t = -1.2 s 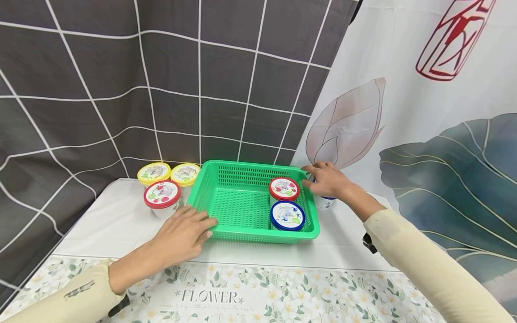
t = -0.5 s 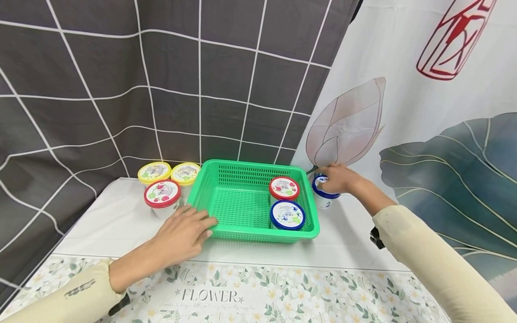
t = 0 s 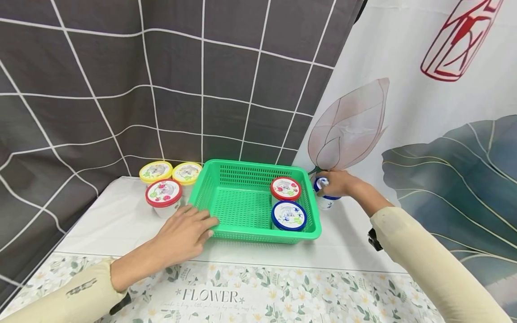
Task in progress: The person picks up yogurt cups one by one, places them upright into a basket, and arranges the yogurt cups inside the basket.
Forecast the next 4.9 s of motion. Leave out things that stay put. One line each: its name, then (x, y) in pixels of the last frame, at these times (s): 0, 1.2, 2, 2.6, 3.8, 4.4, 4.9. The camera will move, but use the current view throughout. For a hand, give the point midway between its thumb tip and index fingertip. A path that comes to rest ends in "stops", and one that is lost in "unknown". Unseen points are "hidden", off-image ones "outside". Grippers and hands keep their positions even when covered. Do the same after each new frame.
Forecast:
yogurt cup with blue lid: (326, 193) (327, 192) (331, 199) (334, 193) (327, 179) (313, 179) (295, 181)
right hand: (322, 185) (321, 185) (324, 192) (327, 185) (319, 171) (306, 172) (289, 176)

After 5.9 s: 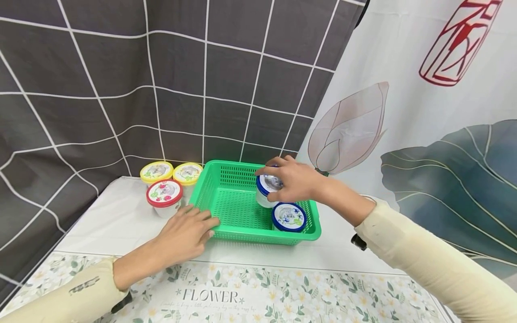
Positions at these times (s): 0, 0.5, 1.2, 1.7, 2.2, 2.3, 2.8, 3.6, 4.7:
yogurt cup with blue lid: (270, 189) (261, 194) (253, 209) (250, 215) stops
left hand: (216, 231) (216, 231) (216, 231) (216, 230) (217, 230) (216, 231) (217, 231) (218, 219) (185, 191)
right hand: (265, 186) (255, 191) (247, 206) (243, 213) (244, 214) (244, 214) (244, 214) (249, 206) (288, 230)

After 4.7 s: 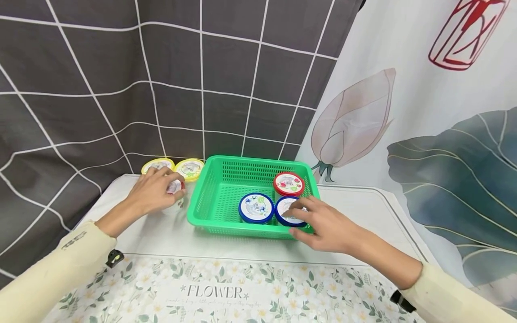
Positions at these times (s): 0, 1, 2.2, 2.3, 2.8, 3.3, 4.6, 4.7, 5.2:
yogurt cup with red lid: (168, 193) (168, 193) (166, 195) (166, 195) (167, 196) (166, 191) (175, 172) (177, 173) (190, 173)
left hand: (186, 188) (184, 189) (182, 192) (182, 192) (182, 191) (182, 183) (192, 167) (194, 167) (207, 169)
right hand: (291, 226) (304, 234) stops

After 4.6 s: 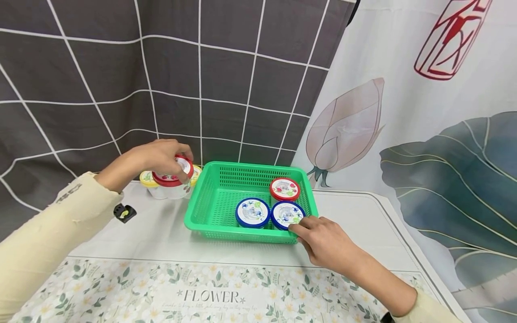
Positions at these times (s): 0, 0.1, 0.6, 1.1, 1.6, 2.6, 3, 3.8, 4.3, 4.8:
yogurt cup with red lid: (174, 177) (176, 177) (189, 177) (197, 179) (207, 185) (214, 202) (215, 207) (218, 212) stops
left hand: (191, 172) (193, 172) (205, 173) (214, 176) (224, 185) (231, 202) (233, 209) (236, 214) (236, 212) (237, 207)

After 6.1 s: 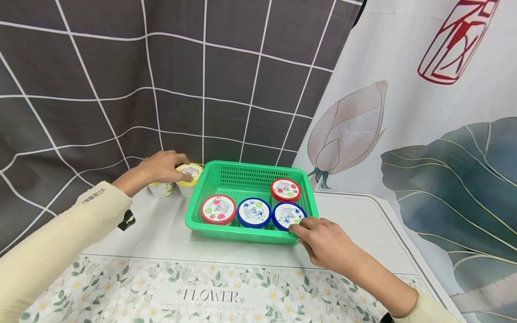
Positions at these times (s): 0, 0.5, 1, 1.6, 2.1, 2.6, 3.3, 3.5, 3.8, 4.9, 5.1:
yogurt cup with yellow lid: (159, 182) (159, 182) (159, 182) (160, 179) (160, 180) (160, 180) (156, 179) (153, 177) (150, 173) (187, 166) (196, 166)
left hand: (191, 172) (175, 169) (169, 170) (172, 172) (171, 172) (169, 175) (165, 173) (161, 170) (158, 166) (197, 158) (207, 159)

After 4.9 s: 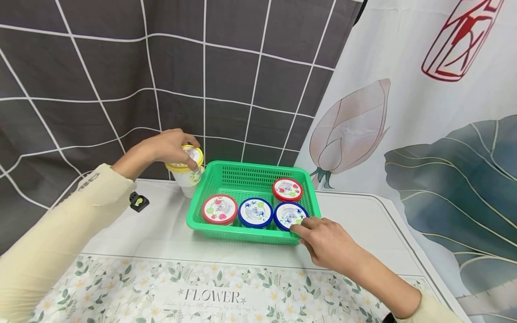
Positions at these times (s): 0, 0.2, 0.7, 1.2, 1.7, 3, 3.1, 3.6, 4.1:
yogurt cup with yellow lid: (186, 166) (194, 166) (210, 168) (225, 170) (236, 173) (254, 179) (255, 180) (259, 184) (259, 185)
left hand: (199, 158) (208, 159) (225, 162) (240, 163) (251, 168) (270, 176) (271, 177) (274, 180) (274, 182)

